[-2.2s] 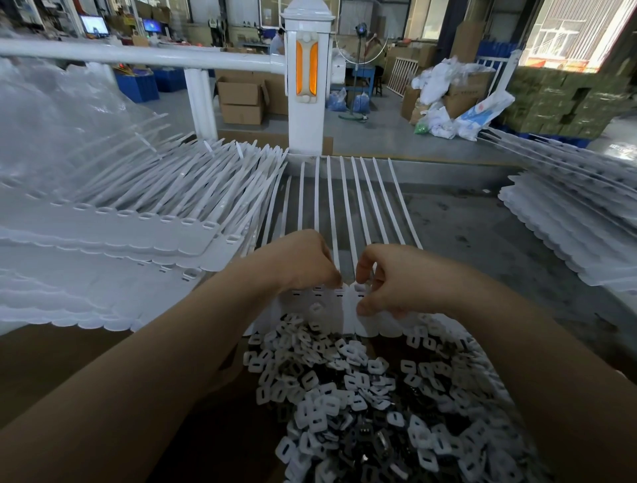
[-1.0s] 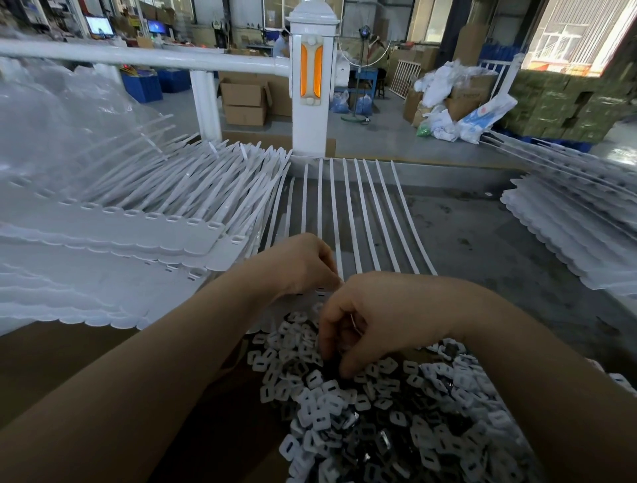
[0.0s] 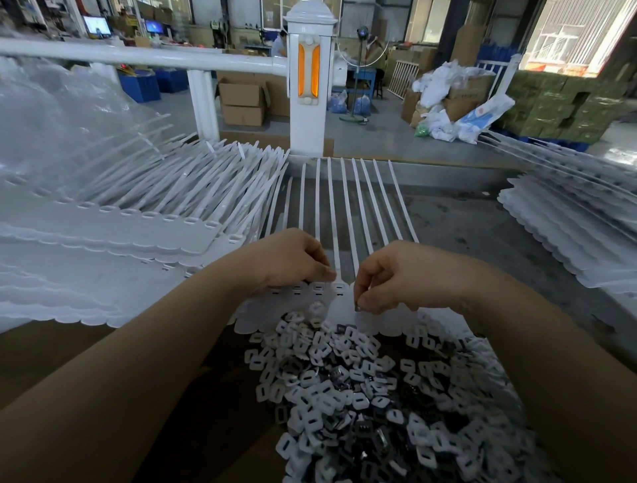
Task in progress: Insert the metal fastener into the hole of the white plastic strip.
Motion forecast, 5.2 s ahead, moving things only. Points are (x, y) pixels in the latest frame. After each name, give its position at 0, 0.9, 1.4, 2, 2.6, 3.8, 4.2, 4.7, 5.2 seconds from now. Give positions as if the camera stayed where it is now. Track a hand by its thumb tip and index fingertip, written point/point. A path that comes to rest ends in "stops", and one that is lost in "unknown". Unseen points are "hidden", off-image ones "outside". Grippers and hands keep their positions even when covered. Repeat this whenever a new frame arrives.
white plastic strip sheet with long ties: (342, 301) (350, 301) (350, 301) (350, 301) (350, 304) (295, 290) (291, 289) (349, 301) (349, 301)
small metal fastener: (356, 302) (359, 268) (357, 265) (360, 271) (359, 288) hidden hidden hidden (361, 287)
left hand: (340, 272)/(330, 276) (354, 277)/(354, 278) (356, 265)/(354, 275) (358, 268)/(357, 273) (349, 286)/(346, 276) (421, 339)/(437, 334) (408, 340)/(412, 332) (409, 332)/(415, 325) (354, 249)/(355, 247)
right hand: (356, 303)/(356, 303) (361, 264)/(360, 273) (358, 262)/(358, 273) (362, 265)/(360, 272) (359, 281)/(363, 289) (384, 270)/(383, 282) (378, 265)/(377, 279) (376, 247)/(374, 264) (370, 240)/(364, 257)

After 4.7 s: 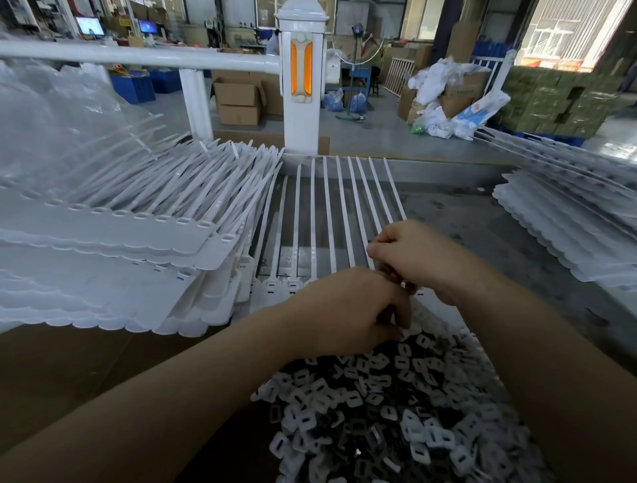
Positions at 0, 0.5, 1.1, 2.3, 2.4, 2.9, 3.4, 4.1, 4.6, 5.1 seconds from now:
white plastic strip sheet with long ties: (284, 289) (284, 289) (284, 289) (344, 301) (344, 301) (343, 300) (346, 302) (348, 303) (372, 304) (380, 310)
small white slotted plastic cap: hidden (355, 244) (352, 239) (352, 281) (352, 282) (354, 281) hidden hidden hidden hidden
left hand: (402, 329)/(408, 322) (346, 247)/(347, 245) (343, 227)/(344, 237) (346, 291)/(346, 272) (347, 293)/(347, 276) (342, 290)/(356, 273) (343, 293)/(363, 282) (347, 295)/(364, 283) (368, 308)/(367, 299) (372, 319)/(372, 315)
right hand: (368, 245)/(367, 262) (363, 238)/(357, 254) (355, 240)/(354, 245) (352, 274)/(354, 279) (351, 275)/(354, 281) (359, 273)/(360, 278) (370, 286)/(371, 280) (381, 281)/(370, 281) (373, 283)/(370, 281) (374, 285)/(369, 284)

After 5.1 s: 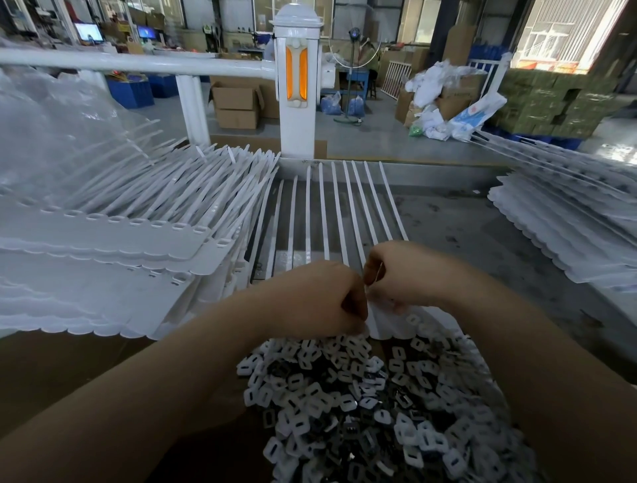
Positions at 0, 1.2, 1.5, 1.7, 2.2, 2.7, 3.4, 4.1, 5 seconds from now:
white plastic strip sheet with long ties: (376, 314) (340, 305) (342, 304) (342, 304) (341, 305) (341, 304) (277, 294) (339, 305) (344, 305)
small metal fastener: hidden (349, 274) (372, 286) (372, 290) (370, 290) (370, 290) (369, 291) (369, 292) hidden
left hand: (368, 323)/(368, 319) (341, 271)/(345, 252) (340, 303)/(343, 273) (339, 304)/(343, 275) (337, 305)/(343, 276) (339, 304)/(343, 275) (397, 344)/(416, 344) (345, 264)/(345, 272) (368, 281)/(363, 285)
right hand: (370, 289)/(365, 289) (356, 274)/(354, 278) (385, 281)/(382, 284) (382, 285)/(380, 286) (379, 287)/(384, 293) (370, 285)/(377, 293) (385, 280)/(378, 292) (356, 259)/(354, 265) (386, 272)/(375, 277)

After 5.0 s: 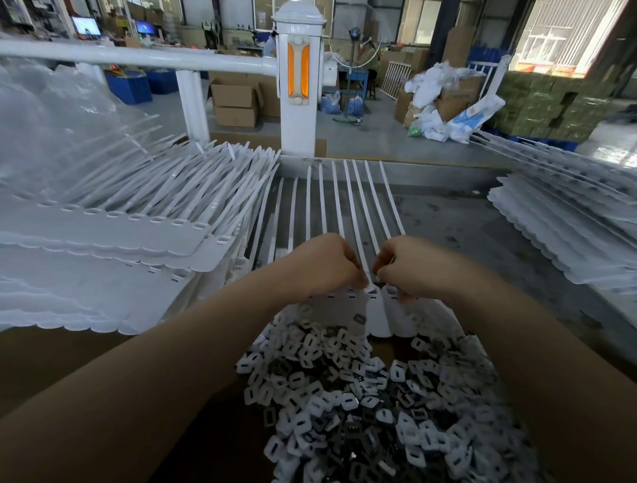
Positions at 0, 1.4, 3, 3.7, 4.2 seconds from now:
white plastic strip sheet with long ties: (344, 304) (339, 304) (433, 314) (345, 305) (348, 305)
small metal fastener: hidden hidden hidden (349, 272) (380, 279)
left hand: (369, 279)/(364, 284) (365, 278)/(364, 283) (407, 355)/(406, 351) (346, 274)/(349, 263) (363, 285)/(364, 265)
right hand: (387, 271)/(376, 276) (356, 326)/(359, 312) (385, 282)/(377, 285) (353, 277)/(349, 269) (378, 271)/(385, 286)

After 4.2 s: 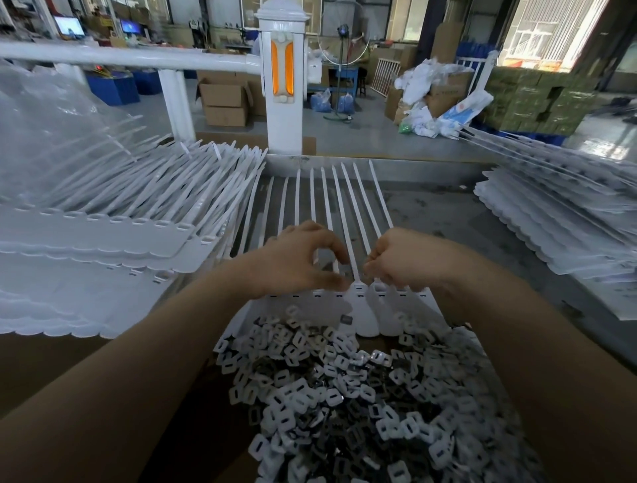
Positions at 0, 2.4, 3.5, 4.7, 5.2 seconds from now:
white plastic strip sheet with long ties: (334, 304) (405, 305) (342, 307) (352, 303) (353, 302)
small metal fastener: hidden (388, 358) (360, 259) (396, 282) (398, 289)
left hand: (348, 283)/(350, 263) (392, 365)/(396, 356) (358, 265)/(359, 258) (371, 313)/(369, 273) (366, 314)/(367, 276)
right hand: (364, 269)/(371, 283) (411, 267)/(407, 275) (363, 264)/(360, 258) (402, 278)/(399, 281) (399, 290)/(407, 292)

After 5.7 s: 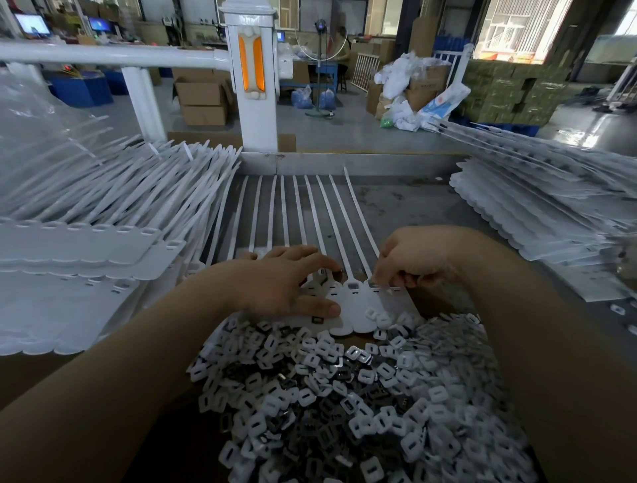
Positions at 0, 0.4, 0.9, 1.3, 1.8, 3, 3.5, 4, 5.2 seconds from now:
small metal fastener: (373, 284) (373, 284) (373, 285) (373, 284) (373, 284) (358, 278) (337, 232) (330, 234) (376, 279)
left hand: (339, 311)/(343, 272) (340, 313)/(343, 271) (339, 313)/(343, 272) (339, 313)/(343, 271) (339, 312)/(343, 270) (338, 311)/(342, 270) (327, 229)/(338, 248) (331, 238)/(336, 247) (343, 279)/(345, 253)
right hand: (376, 287)/(385, 286) (375, 287)/(384, 285) (376, 288)/(384, 283) (375, 282)/(384, 283) (376, 283)/(381, 284) (358, 279)/(352, 279) (341, 225)/(340, 227) (335, 228)/(328, 228) (374, 277)/(393, 281)

